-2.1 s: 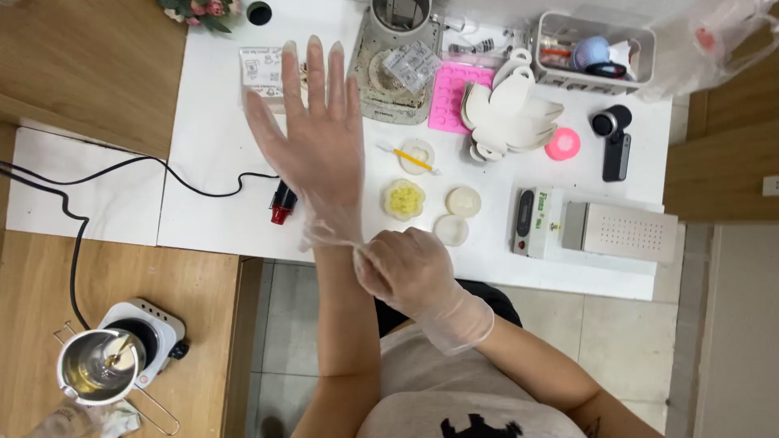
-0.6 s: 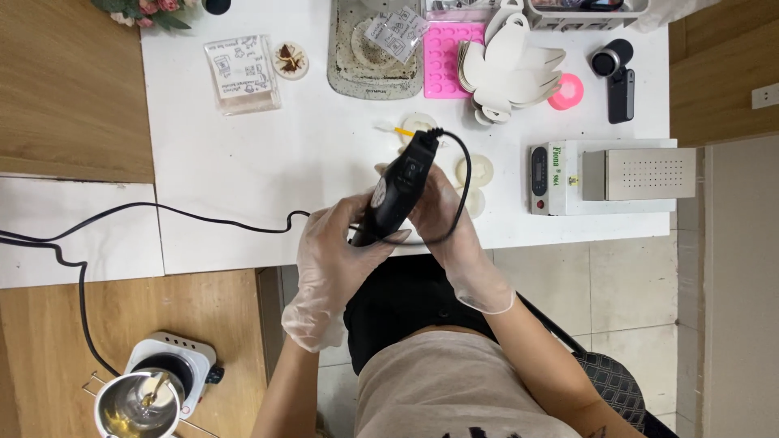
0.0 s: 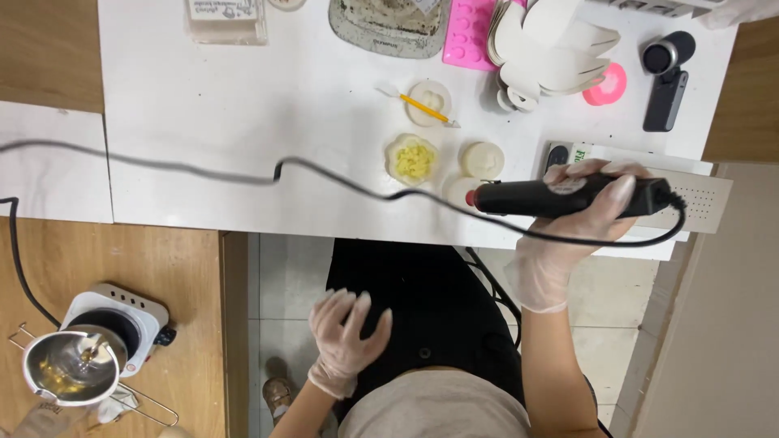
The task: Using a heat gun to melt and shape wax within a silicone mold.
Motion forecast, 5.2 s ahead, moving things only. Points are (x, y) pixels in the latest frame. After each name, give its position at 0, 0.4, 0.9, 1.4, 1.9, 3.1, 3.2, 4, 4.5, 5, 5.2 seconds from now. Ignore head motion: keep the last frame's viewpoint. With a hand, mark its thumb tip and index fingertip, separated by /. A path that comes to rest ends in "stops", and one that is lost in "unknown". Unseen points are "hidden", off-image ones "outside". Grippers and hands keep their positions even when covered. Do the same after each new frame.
black heat gun with red nozzle: (566, 197) (537, 158) (528, 142) (516, 145) (508, 142) (439, 237) (442, 231) (502, 217) (467, 170) (478, 142) (476, 140)
flower-shaped silicone mold with yellow wax: (411, 159) (411, 159) (405, 160) (384, 166) stops
left hand: (384, 310)/(367, 295) (414, 208)/(369, 157) (422, 186)/(385, 137) (407, 179)/(364, 158) (379, 201)/(325, 161) (421, 208)/(409, 164) (422, 207)/(423, 168) (411, 273)/(427, 191) (385, 1)/outside (364, 105)/(373, 113) (360, 190)/(342, 142)
right hand: (626, 179)/(609, 178) (605, 138)/(582, 147) (583, 123)/(567, 134) (568, 114)/(562, 117) (559, 111)/(553, 114) (407, 287)/(431, 236) (415, 271)/(441, 219) (482, 200)/(499, 195) (451, 153)/(459, 156) (467, 116)/(476, 130) (469, 117)/(478, 128)

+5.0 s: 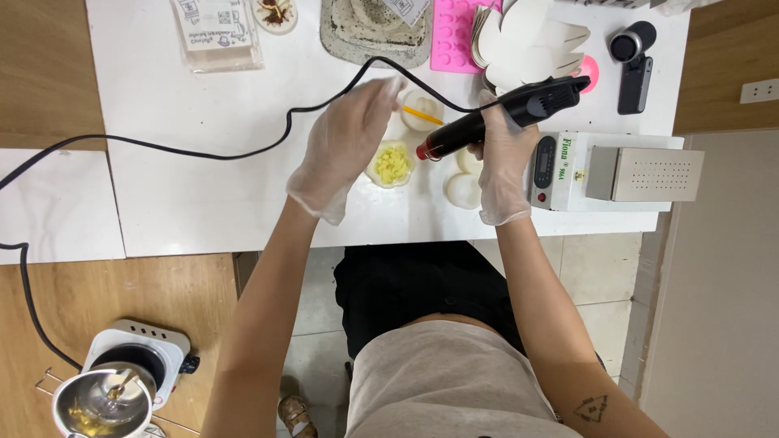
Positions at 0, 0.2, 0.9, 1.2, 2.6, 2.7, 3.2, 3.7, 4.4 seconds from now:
black heat gun with red nozzle: (499, 117) (496, 116) (495, 137) (502, 139) (496, 146) (496, 146) (502, 145) (500, 149) (496, 158)
left hand: (392, 85)/(395, 96) (381, 177)/(359, 130) (363, 189)/(334, 147) (355, 183)/(336, 148) stops
right hand: (484, 94)/(492, 108) (485, 95)/(492, 106) (488, 113)/(496, 126) (498, 115)/(504, 128) (496, 123)/(500, 135) (496, 123)/(499, 135) (503, 122)/(507, 131) (503, 126)/(504, 136) (501, 134)/(500, 147)

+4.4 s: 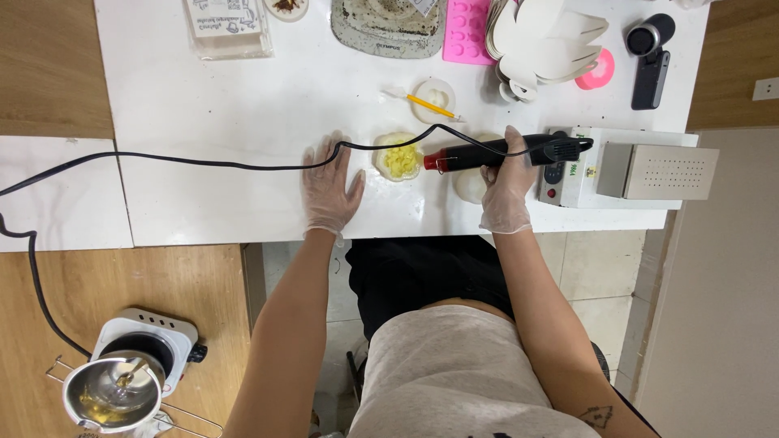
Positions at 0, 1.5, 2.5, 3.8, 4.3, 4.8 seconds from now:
black heat gun with red nozzle: (505, 152) (476, 182) (503, 102) (498, 104) (497, 107) (501, 111)
right hand: (511, 128)/(510, 141) (443, 177)/(464, 161) (497, 77)/(501, 90) (489, 80)/(495, 92) (492, 81)/(498, 93) (494, 87)/(498, 98)

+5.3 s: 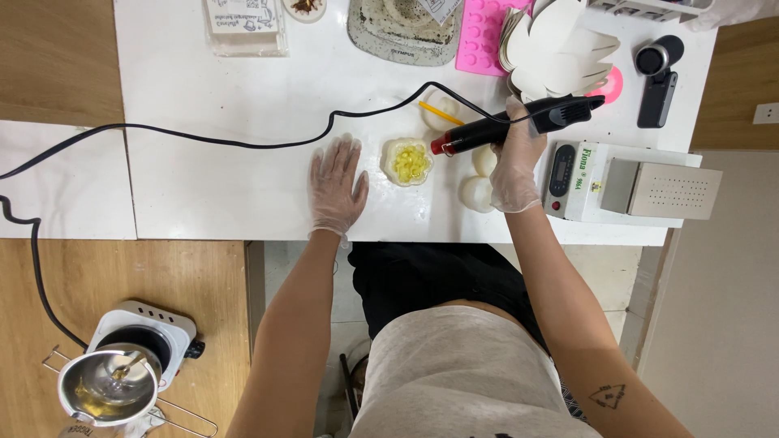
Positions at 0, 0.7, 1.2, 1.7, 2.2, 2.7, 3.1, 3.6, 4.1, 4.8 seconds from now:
black heat gun with red nozzle: (515, 125) (512, 140) (515, 147) (520, 157) (522, 182) (508, 193) (509, 193) (506, 191) (511, 187) (514, 97)
right hand: (513, 100)/(514, 111) (510, 118)/(512, 129) (516, 125)/(518, 136) (525, 134)/(523, 146) (532, 160)/(523, 175) (523, 172)/(511, 180) (522, 172)/(511, 184) (520, 171)/(510, 185) (527, 167)/(514, 180) (502, 72)/(505, 88)

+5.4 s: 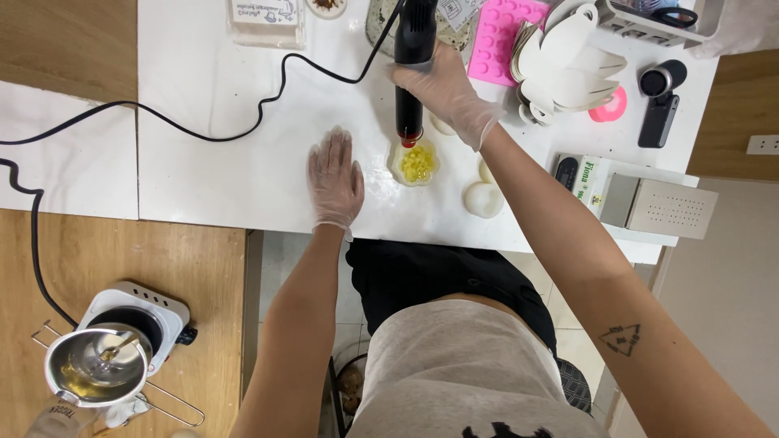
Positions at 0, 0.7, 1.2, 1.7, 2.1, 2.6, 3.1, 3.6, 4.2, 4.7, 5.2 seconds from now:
black heat gun with red nozzle: (413, 63) (332, 125) (335, 135) (337, 145) (330, 163) (337, 180) (332, 179) (340, 183) (351, 190) (443, 252) (430, 242)
left hand: (356, 166)/(345, 134) (346, 163)/(327, 144) (348, 165)/(329, 146) (351, 167)/(327, 146) (355, 171)/(325, 158) (306, 162)/(319, 134) (318, 161)/(322, 142) (317, 158)/(321, 132) (352, 156)/(328, 131) stops
right hand: (392, 73)/(403, 64) (329, 155)/(323, 128) (336, 168)/(315, 136) (337, 177)/(312, 144) (334, 194)/(307, 162) (337, 206)/(329, 184) (333, 196)/(325, 179) (341, 200)/(338, 188) (360, 220)/(348, 199) (439, 255)/(424, 240) (428, 250)/(411, 235)

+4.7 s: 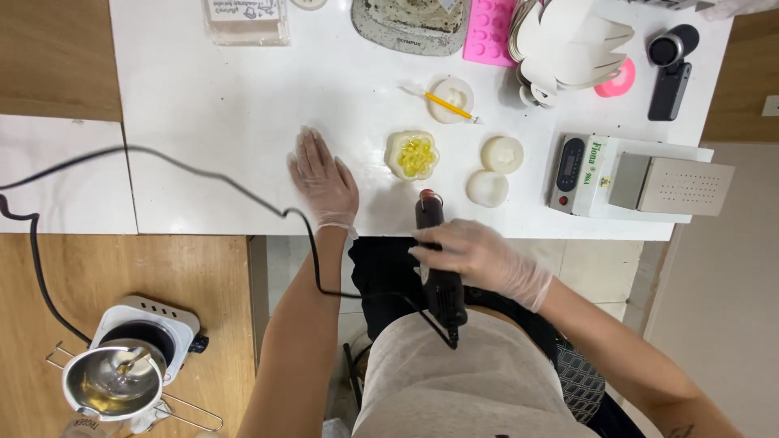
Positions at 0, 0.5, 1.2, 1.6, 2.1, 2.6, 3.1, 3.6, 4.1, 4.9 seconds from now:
black heat gun with red nozzle: (438, 262) (425, 249) (421, 247) (422, 247) (421, 247) (429, 244) (433, 242) (530, 203) (519, 193) (517, 195)
right hand: (435, 264)/(417, 251) (424, 256)/(405, 244) (419, 256)/(402, 244) (418, 255)/(404, 244) (420, 255)/(404, 244) (428, 250)/(412, 241) (432, 250)/(418, 239) (516, 188)/(530, 184) (529, 173)/(522, 183) (530, 174)/(520, 185)

